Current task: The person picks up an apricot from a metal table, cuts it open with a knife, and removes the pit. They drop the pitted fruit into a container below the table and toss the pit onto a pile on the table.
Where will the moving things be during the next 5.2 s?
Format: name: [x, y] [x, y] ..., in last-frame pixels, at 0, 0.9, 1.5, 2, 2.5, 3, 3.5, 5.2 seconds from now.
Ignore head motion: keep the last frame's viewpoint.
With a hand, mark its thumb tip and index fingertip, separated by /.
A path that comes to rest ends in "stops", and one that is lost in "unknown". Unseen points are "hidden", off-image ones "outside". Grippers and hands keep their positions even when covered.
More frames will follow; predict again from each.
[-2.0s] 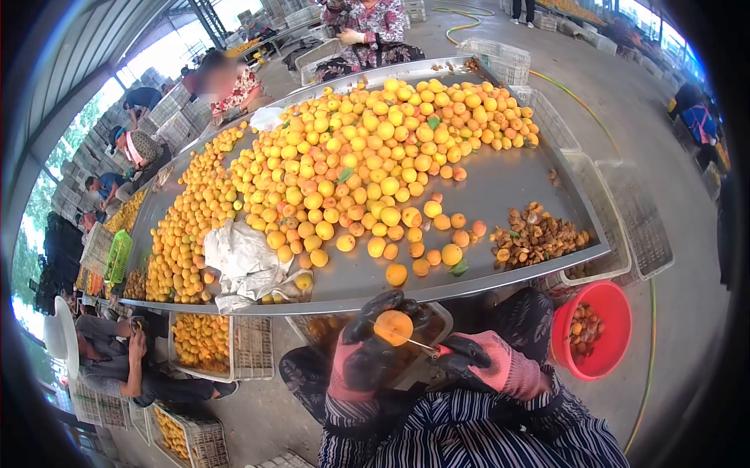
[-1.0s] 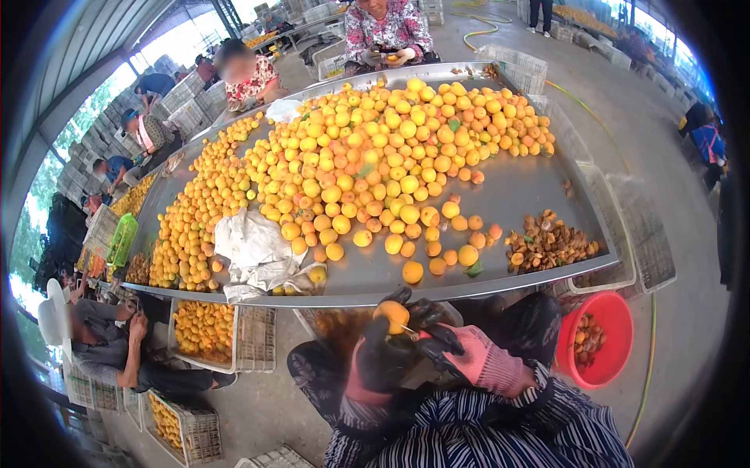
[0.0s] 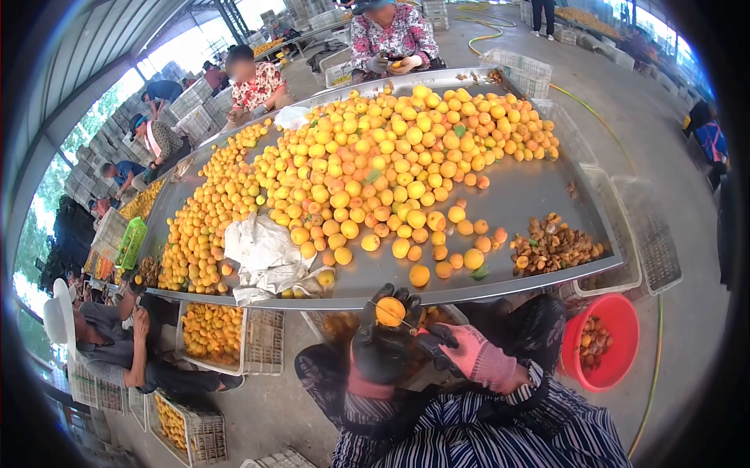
red-handled pitting knife: [420, 332] [412, 351] [400, 295] [406, 309] [388, 309] [446, 293] [452, 346] [546, 249]
apricot: [390, 311] [359, 319] [384, 334] [406, 347] [387, 347] [401, 350] [391, 340] [497, 249]
left hand: [371, 317]/[385, 288] [339, 310]/[378, 300] [388, 331]/[380, 320] [391, 350]/[392, 341] [392, 346]/[384, 324] [393, 340]/[405, 335] [371, 321]/[406, 320] [512, 255]/[499, 226]
right hand: [434, 347]/[426, 329] [432, 368]/[423, 339] [394, 318]/[399, 303] [405, 348]/[405, 316] [391, 323]/[394, 308] [432, 308]/[428, 290] [432, 365]/[423, 333] [532, 261]/[523, 244]

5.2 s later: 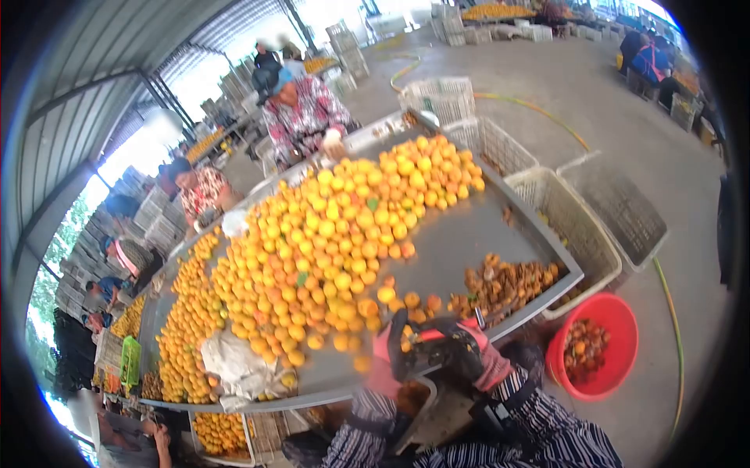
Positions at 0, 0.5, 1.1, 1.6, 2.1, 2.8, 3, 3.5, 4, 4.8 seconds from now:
red-handled pitting knife: [457, 326] [458, 340] [440, 326] [447, 278] [407, 312] [382, 408] [378, 407] [381, 411] [420, 370] [384, 425]
apricot: [407, 338] hidden hidden [374, 407] hidden hidden hidden hidden hidden hidden
apricot: [455, 303] [455, 303] [455, 303] [455, 303] [410, 323] [350, 402] [360, 407] [369, 412] [354, 407] [345, 409]
left hand: [421, 342]/[407, 312] [409, 296]/[415, 298] [403, 294]/[417, 300] [384, 408]/[387, 387] [373, 400]/[380, 384] [343, 414]/[343, 393] [355, 417]/[355, 397] [357, 419]/[365, 402] [351, 414]/[351, 393] [332, 416]/[337, 392]
right hand: [440, 345]/[429, 329] [435, 344]/[437, 317] [426, 344]/[426, 315] [450, 288]/[453, 272] [406, 341]/[403, 303] [396, 422]/[384, 405] [389, 426]/[382, 413] [394, 430]/[380, 410] [424, 395]/[416, 372] [394, 440]/[380, 424]

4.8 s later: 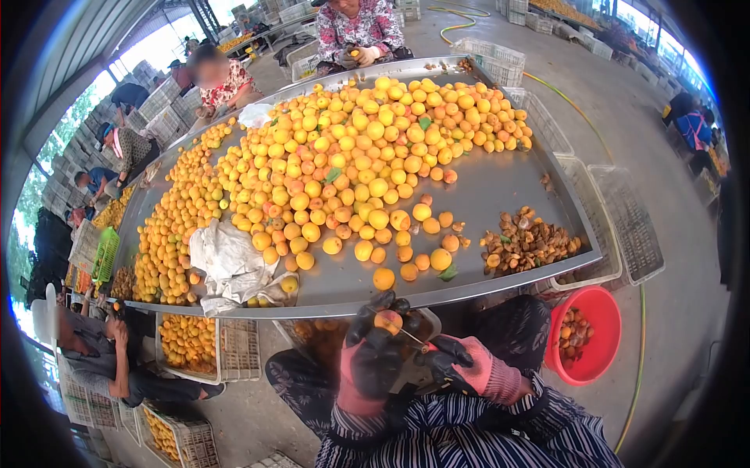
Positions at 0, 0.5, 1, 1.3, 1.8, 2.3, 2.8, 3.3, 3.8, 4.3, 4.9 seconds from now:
red-handled pitting knife: [428, 346] [418, 343] [415, 344] [418, 347] [406, 348] [392, 353] [373, 363] [352, 325] [360, 320] [368, 319] [341, 322]
apricot: [388, 322] [383, 319] [381, 320] [389, 327] [382, 334] [362, 330] [338, 347] [352, 357] [359, 356] [364, 355] [313, 365]
left hand: [383, 325]/[385, 298] [380, 324]/[383, 307] [375, 320]/[382, 299] [369, 324]/[398, 308] [385, 340]/[391, 321] [341, 334]/[366, 317] [318, 344]/[343, 346] [348, 355]/[354, 341] [349, 351]/[343, 346] [344, 357]/[340, 344] [321, 362]/[319, 343]
right hand: [437, 366]/[423, 345] [428, 364]/[421, 342] [425, 365]/[430, 339] [431, 366]/[424, 338] [421, 363]/[411, 347] [406, 370]/[397, 352] [376, 371]/[363, 365] [362, 350]/[369, 319] [356, 342]/[361, 319] [372, 341]/[362, 326] [357, 342]/[353, 314]

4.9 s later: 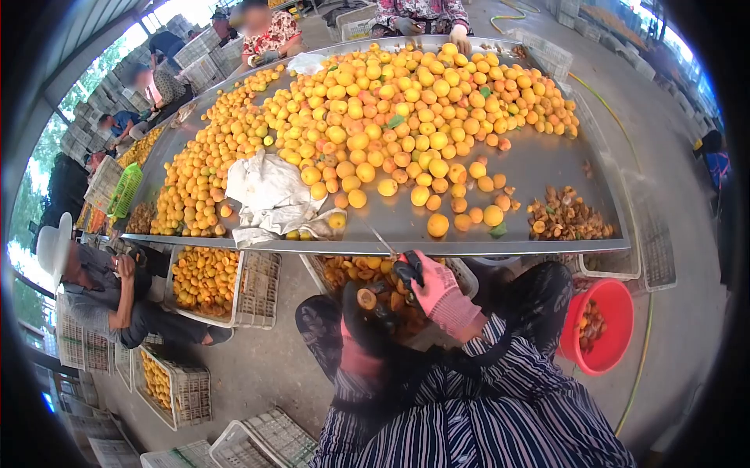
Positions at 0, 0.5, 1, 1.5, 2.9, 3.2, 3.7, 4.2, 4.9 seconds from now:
red-handled pitting knife: [400, 257] [461, 299] [493, 277] [523, 259] [509, 223] [524, 229] [495, 273] [499, 274] [488, 286]
apricot: [367, 298] [389, 298] [428, 276] [481, 237] hidden hidden hidden hidden hidden
apricot: [502, 202] [502, 202] [502, 202] [502, 202] [481, 243] [461, 260] [459, 278] [462, 278] [447, 263]
left hand: [381, 294]/[376, 275] [384, 283]/[400, 271] [449, 289]/[427, 250] [471, 220]/[487, 223] [489, 223]/[499, 214] [463, 247]/[474, 234] [466, 275]/[476, 260] [475, 267]/[482, 259] [464, 261]/[466, 237]
right hand: [414, 280]/[413, 250] [432, 307]/[423, 285] [476, 284]/[461, 270] [518, 251]/[499, 242] [507, 248]/[501, 214] [518, 254]/[524, 221] [508, 293]/[495, 274] [509, 299]/[504, 273] [500, 310]/[486, 287]

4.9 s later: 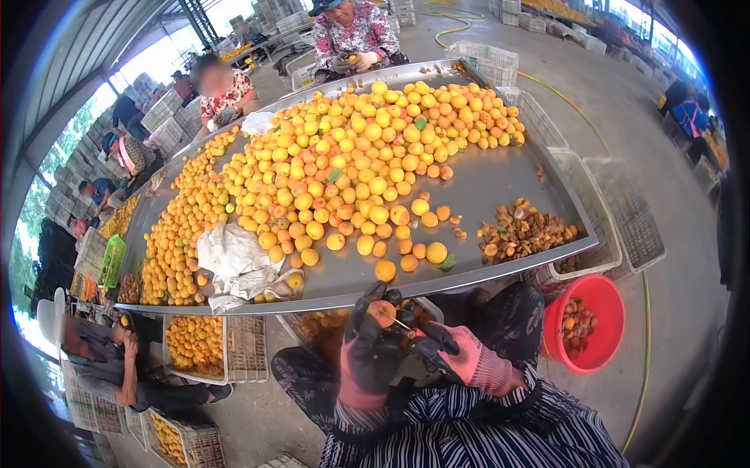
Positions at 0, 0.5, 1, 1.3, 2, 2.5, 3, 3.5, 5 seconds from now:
red-handled pitting knife: [415, 332] [410, 338] [407, 334] [415, 319] [409, 326] [402, 322] [361, 307] [387, 300] [507, 254]
apricot: [381, 314] [376, 316] [373, 310] [386, 299] [383, 304] [376, 299] [364, 335] [339, 349] [458, 229]
left hand: [373, 319]/[381, 293] [368, 316]/[385, 295] [361, 305]/[378, 286] [369, 301]/[389, 283] [374, 297]/[390, 287] [358, 293]/[386, 286] [363, 331]/[362, 311] [325, 346]/[342, 330] [464, 202]/[471, 216]
right hand: [430, 353]/[414, 334] [425, 354]/[410, 336] [422, 351]/[417, 330] [428, 339]/[422, 318] [424, 337]/[415, 320] [408, 331]/[394, 326] [370, 329]/[366, 300] [373, 317]/[369, 302] [495, 266]/[501, 231]

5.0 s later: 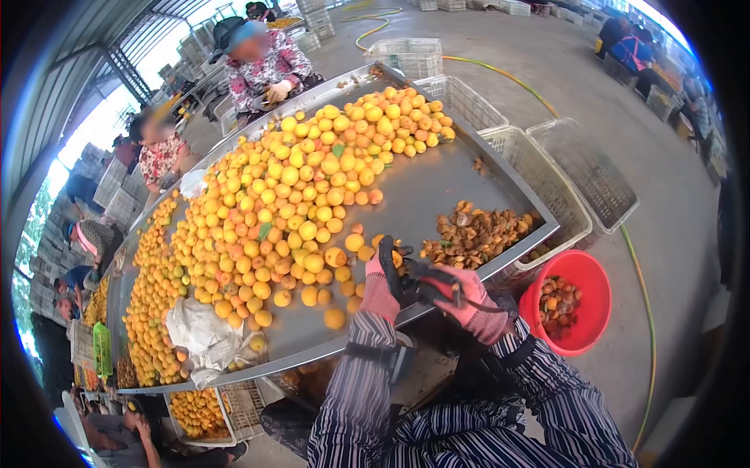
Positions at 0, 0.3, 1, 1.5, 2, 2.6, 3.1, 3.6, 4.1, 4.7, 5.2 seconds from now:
red-handled pitting knife: [443, 288] [460, 238] [373, 248] [388, 330] [386, 389] [376, 391] [372, 389] [366, 386] [361, 387] [350, 395] [322, 381]
apricot: [379, 241] [379, 241] [358, 249] [350, 349] [349, 372] [338, 379] [330, 373] [332, 373] [322, 371] [311, 383] [304, 398]
left hand: [388, 237]/[401, 247] [370, 252]/[378, 260] [337, 341]/[343, 333] [339, 361]/[343, 334] [348, 386]/[334, 355] [333, 391]/[333, 362] [313, 386]/[321, 354] [308, 377]/[329, 358] [297, 373]/[326, 356] [295, 388]/[314, 372] [294, 406]/[303, 391]
right hand: [432, 303]/[429, 266] [439, 247]/[439, 223] [369, 274]/[360, 238] [385, 351]/[381, 318] [406, 403]/[385, 381] [388, 406]/[377, 387] [383, 406]/[375, 382] [381, 402]/[372, 378] [376, 405]/[366, 379] [356, 410]/[344, 393] [328, 399]/[321, 383]

